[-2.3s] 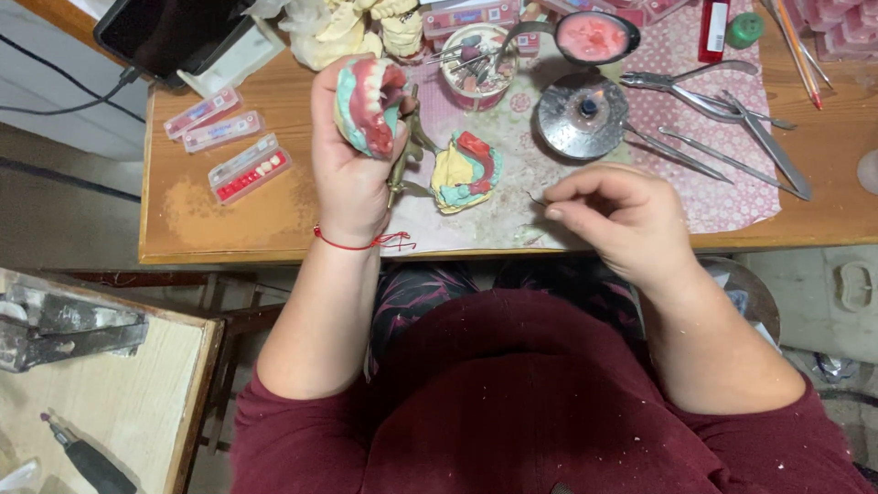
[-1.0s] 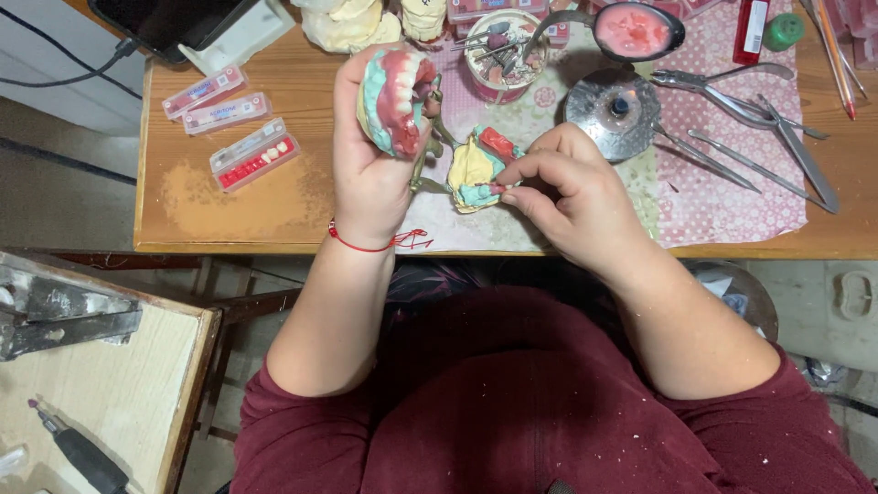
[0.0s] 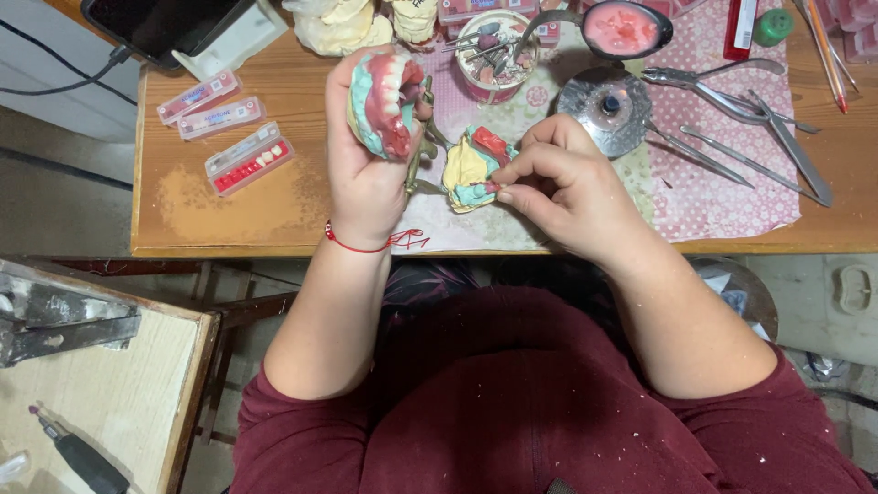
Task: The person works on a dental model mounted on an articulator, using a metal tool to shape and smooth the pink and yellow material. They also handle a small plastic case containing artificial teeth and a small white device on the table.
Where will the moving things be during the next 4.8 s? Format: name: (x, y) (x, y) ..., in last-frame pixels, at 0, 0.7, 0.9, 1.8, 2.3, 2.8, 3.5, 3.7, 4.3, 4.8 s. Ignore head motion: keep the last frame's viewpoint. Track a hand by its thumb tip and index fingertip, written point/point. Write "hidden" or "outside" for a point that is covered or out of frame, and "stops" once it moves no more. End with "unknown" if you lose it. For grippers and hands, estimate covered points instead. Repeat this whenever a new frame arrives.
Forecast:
dental models on brass articulator: (424, 140) (424, 140) (425, 139) (424, 138) (437, 167) (519, 207) (502, 181) (467, 165) (461, 171) (456, 179)
slim metal wax spatula: (700, 156) (700, 156) (700, 156) (700, 156) (700, 156) (700, 156) (700, 156) (700, 156) (687, 157) (692, 183)
small bent wire clasp: (490, 188) (491, 188) (491, 187) (490, 187) hidden hidden hidden hidden (555, 206) (555, 206)
left hand: (422, 120)/(380, 59) (424, 118)/(382, 56) (424, 117)/(385, 56) (421, 116)/(385, 56) (435, 145)/(415, 63) (495, 153)/(500, 145) (463, 153)/(497, 94) (479, 136)/(454, 63) (460, 175)/(432, 92) (450, 146)/(420, 73)
right hand: (498, 193)/(495, 178) (496, 195)/(498, 181) (496, 195)/(498, 180) (496, 196)/(497, 176) (509, 274)/(528, 132) (532, 290)/(551, 108) (516, 255)/(546, 98) (504, 258)/(537, 101) (702, 164)/(712, 171) (661, 162)/(680, 153)

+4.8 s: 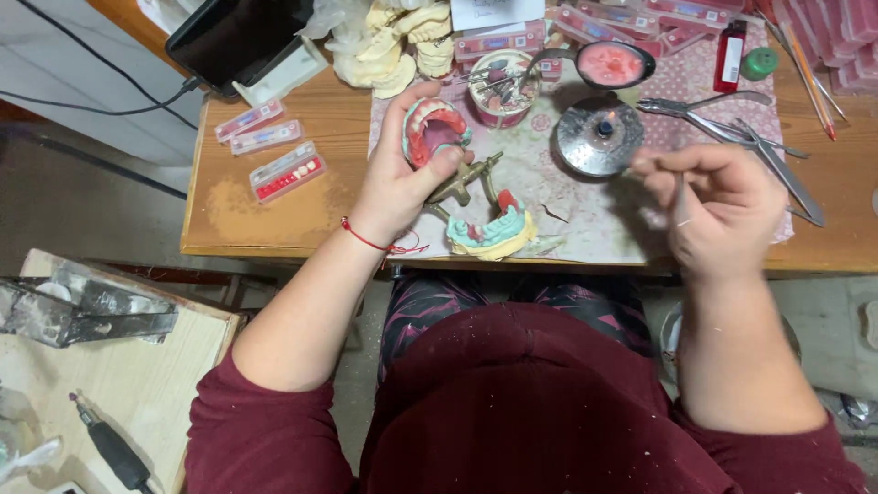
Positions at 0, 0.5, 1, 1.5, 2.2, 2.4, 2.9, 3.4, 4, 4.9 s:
dental models on brass articulator: (464, 181) (533, 211) (534, 207) (528, 209) (524, 212) (523, 212) (522, 213) (524, 214) (521, 220) (513, 230)
slim metal wax spatula: (680, 192) (690, 160) (685, 174) (626, 216) (625, 201) (624, 198) (618, 196) (606, 202) (587, 222) (560, 150)
left hand: (459, 152)/(435, 92) (561, 176)/(568, 124) (553, 175)/(572, 121) (548, 174)/(566, 124) (546, 179)/(568, 131) (547, 178)/(567, 128) (546, 176)/(566, 131) (541, 178)/(564, 129) (542, 182)/(564, 130) (551, 191)/(545, 154)
right hand: (649, 170)/(665, 163) (685, 140)/(670, 140) (672, 158)/(648, 138) (579, 192)/(610, 200) (595, 189)/(629, 195) (596, 189)/(626, 193) (585, 191)/(616, 193) (571, 196)/(599, 198) (552, 196)/(575, 207) (541, 137)/(544, 155)

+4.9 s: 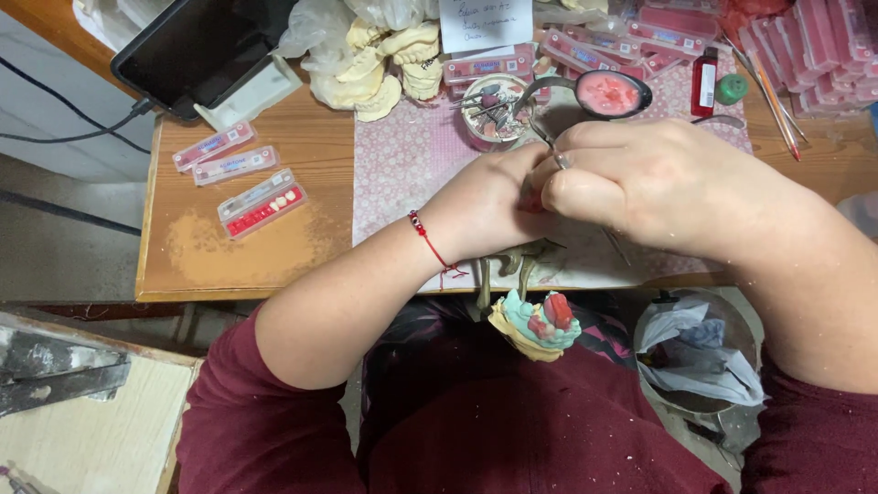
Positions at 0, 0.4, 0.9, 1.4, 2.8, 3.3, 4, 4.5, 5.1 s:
slim metal wax spatula: (582, 192) (557, 175) (747, 94) (682, 94) (690, 105) (688, 189) (685, 188) (617, 263) (614, 261)
left hand: (557, 224)/(549, 186) (555, 212)/(562, 181) (560, 219)/(555, 174) (561, 219)/(546, 187) (560, 219)/(558, 179) (569, 216)/(567, 167) stops
right hand: (562, 179)/(566, 198) (546, 178)/(554, 189) (695, 79)/(753, 52) (626, 85)/(673, 62) (632, 76)/(692, 72) (656, 167)/(668, 165) (669, 172)/(652, 158) (565, 220)/(595, 243) (568, 210)/(595, 242)

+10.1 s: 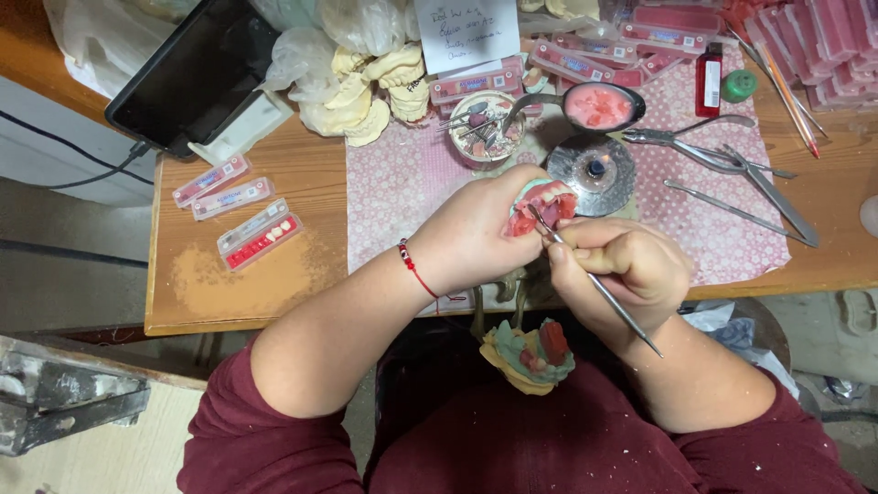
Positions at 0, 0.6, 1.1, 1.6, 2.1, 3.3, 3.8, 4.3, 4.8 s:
slim metal wax spatula: (594, 281) (599, 236) (562, 221) (781, 100) (686, 110) (704, 96) (779, 121) (686, 197) (696, 199)
left hand: (546, 235)/(557, 185) (548, 251)/(543, 170) (548, 250)/(542, 174) (562, 253)/(550, 186) (567, 267)/(553, 186) (566, 278)/(550, 189) (539, 269)/(552, 193) (525, 252)/(539, 181) (529, 248)/(536, 180)
right hand: (551, 243)/(578, 268) (556, 229)/(571, 223) (554, 222)/(554, 230) (687, 69)/(772, 62) (631, 74)/(683, 71) (641, 66)/(701, 67) (769, 119)/(764, 107) (675, 201)/(673, 187) outside

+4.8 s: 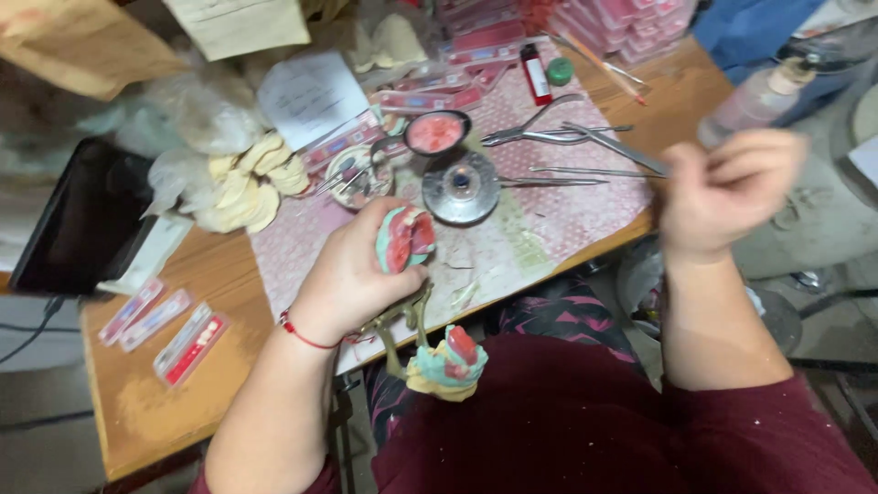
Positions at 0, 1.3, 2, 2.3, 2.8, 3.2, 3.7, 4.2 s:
plastic alcohol torch bottle: (750, 104) (479, 251) (481, 254) (595, 184) (733, 106) stops
flat-handled metal wax knife: (620, 148) (620, 148) (620, 148) (620, 148) (620, 148) (617, 135) (451, 253) (449, 236)
left hand: (422, 272)/(410, 212) (432, 277)/(419, 211) (434, 276)/(421, 212) (432, 269)/(418, 214) (445, 276)/(431, 221) (457, 290)/(434, 218) (427, 263)/(418, 214) (428, 263)/(415, 217)
right hand: (687, 140)/(718, 176) (443, 283)/(467, 228) (444, 286)/(470, 235) (563, 209)/(606, 166) (755, 111)/(791, 108) (621, 145)/(611, 128) (458, 252)/(490, 267) (432, 248)/(479, 256)

